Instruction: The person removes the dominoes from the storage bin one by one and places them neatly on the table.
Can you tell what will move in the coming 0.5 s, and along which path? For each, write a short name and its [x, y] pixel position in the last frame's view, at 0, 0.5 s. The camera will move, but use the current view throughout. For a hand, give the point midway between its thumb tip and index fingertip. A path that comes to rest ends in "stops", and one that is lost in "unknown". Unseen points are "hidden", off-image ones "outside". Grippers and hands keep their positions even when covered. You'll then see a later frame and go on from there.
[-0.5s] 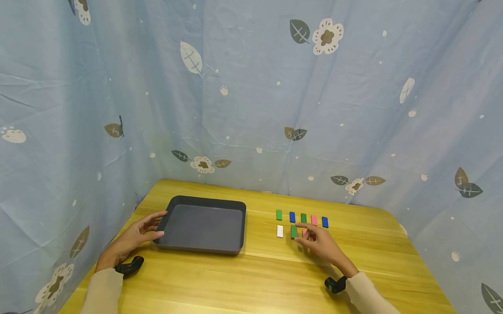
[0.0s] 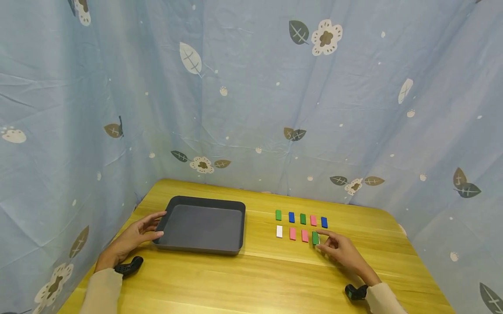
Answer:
right hand: [314, 239] [324, 241]

